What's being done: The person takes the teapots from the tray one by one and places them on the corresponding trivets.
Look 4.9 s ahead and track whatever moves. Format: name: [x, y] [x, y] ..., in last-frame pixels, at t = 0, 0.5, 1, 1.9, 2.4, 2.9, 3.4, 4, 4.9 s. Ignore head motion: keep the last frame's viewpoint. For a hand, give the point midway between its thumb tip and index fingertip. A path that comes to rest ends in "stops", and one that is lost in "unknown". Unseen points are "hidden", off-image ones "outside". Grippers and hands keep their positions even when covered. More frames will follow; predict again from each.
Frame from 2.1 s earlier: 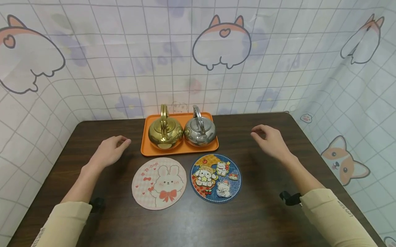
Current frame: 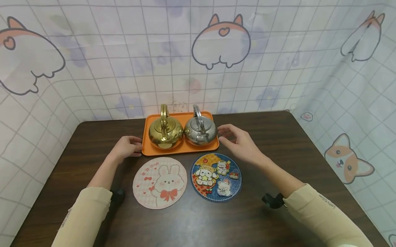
right hand: [217, 133] [202, 132] [186, 130] [163, 129] stops

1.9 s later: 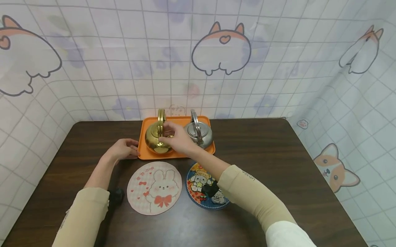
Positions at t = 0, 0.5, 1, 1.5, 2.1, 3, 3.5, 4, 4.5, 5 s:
gold teapot: [161, 136] [161, 135] [161, 135] [161, 136] [161, 135] [161, 137] [160, 138] [159, 140] [160, 142] [161, 145]
right hand: [160, 134] [161, 132] [161, 134] [162, 133] [161, 133] [161, 134] [160, 135] [159, 138] [160, 141] [162, 145]

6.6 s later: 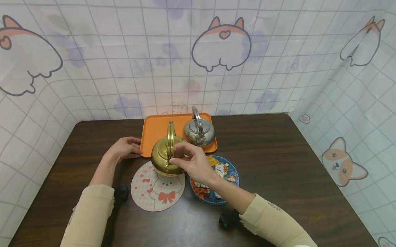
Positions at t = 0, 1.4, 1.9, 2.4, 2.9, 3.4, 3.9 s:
gold teapot: [170, 154] [161, 170] stops
right hand: [171, 155] [161, 175] [160, 178] [168, 172] [182, 157] [197, 140] [202, 124]

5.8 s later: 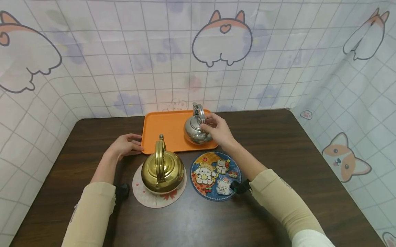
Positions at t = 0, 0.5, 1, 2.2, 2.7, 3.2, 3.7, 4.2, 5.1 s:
silver teapot: [200, 128] [200, 128] [200, 127] [203, 131] [207, 132] [211, 134] [217, 137] [217, 146] [218, 164]
right hand: [201, 123] [201, 123] [202, 124] [206, 128] [210, 128] [216, 131] [222, 135] [223, 145] [223, 165]

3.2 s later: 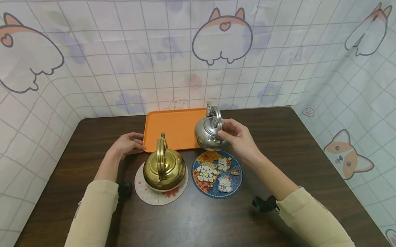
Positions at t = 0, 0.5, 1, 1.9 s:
silver teapot: [212, 132] [217, 135] [218, 143] [218, 161]
right hand: [217, 129] [222, 133] [223, 143] [224, 162]

